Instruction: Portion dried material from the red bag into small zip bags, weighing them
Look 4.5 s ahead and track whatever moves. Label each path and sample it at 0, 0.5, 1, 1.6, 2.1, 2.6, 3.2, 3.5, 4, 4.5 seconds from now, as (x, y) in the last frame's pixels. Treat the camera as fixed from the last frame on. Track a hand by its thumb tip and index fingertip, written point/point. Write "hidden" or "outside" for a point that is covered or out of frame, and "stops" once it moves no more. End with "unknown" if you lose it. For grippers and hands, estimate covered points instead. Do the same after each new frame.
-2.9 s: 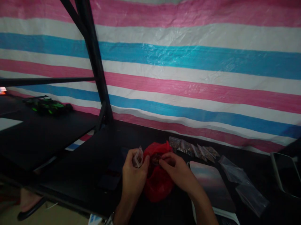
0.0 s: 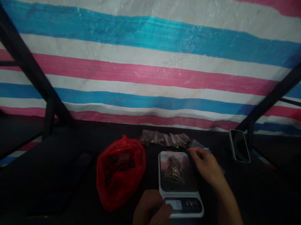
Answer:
small zip bag of dried material: (174, 169) (174, 169) (174, 169) (143, 169) (122, 165) (122, 164) (167, 161) (174, 171) stops
right hand: (189, 148)/(186, 152) (185, 148)/(182, 151) (181, 150)/(179, 154) (134, 145)/(136, 149) (116, 159)/(115, 158) (114, 158)/(119, 154) (171, 152)/(171, 158) (188, 154)/(185, 154) (182, 152)/(178, 156) (180, 152)/(176, 156)

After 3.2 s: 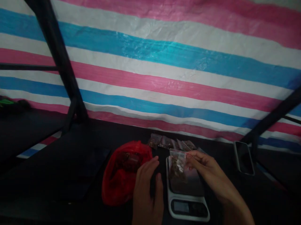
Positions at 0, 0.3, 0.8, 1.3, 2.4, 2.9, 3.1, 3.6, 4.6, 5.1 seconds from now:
small zip bag of dried material: (178, 164) (182, 175) (182, 175) (182, 175) (163, 169) (163, 167) (161, 158) (160, 148) stops
empty clear zip bag: (206, 161) (206, 161) (206, 161) (206, 161) (206, 161) (206, 161) (206, 161) (206, 161) (204, 157) (188, 159)
left hand: (155, 175)/(159, 163) (160, 174)/(164, 167) (162, 169)/(162, 166) (159, 172)/(158, 169) (162, 159)/(161, 162) (160, 162)/(162, 163) (152, 167)/(149, 153) (149, 182)/(151, 169) (160, 181)/(166, 173) (177, 182)/(173, 162)
right hand: (184, 156)/(182, 162) (196, 160)/(193, 160) (191, 158)/(186, 162) (188, 158)/(184, 161) (168, 161)/(169, 155) (164, 160)/(165, 154) (167, 147)/(168, 146) (205, 162)/(205, 163) (203, 162)/(203, 159) (188, 162)/(190, 159)

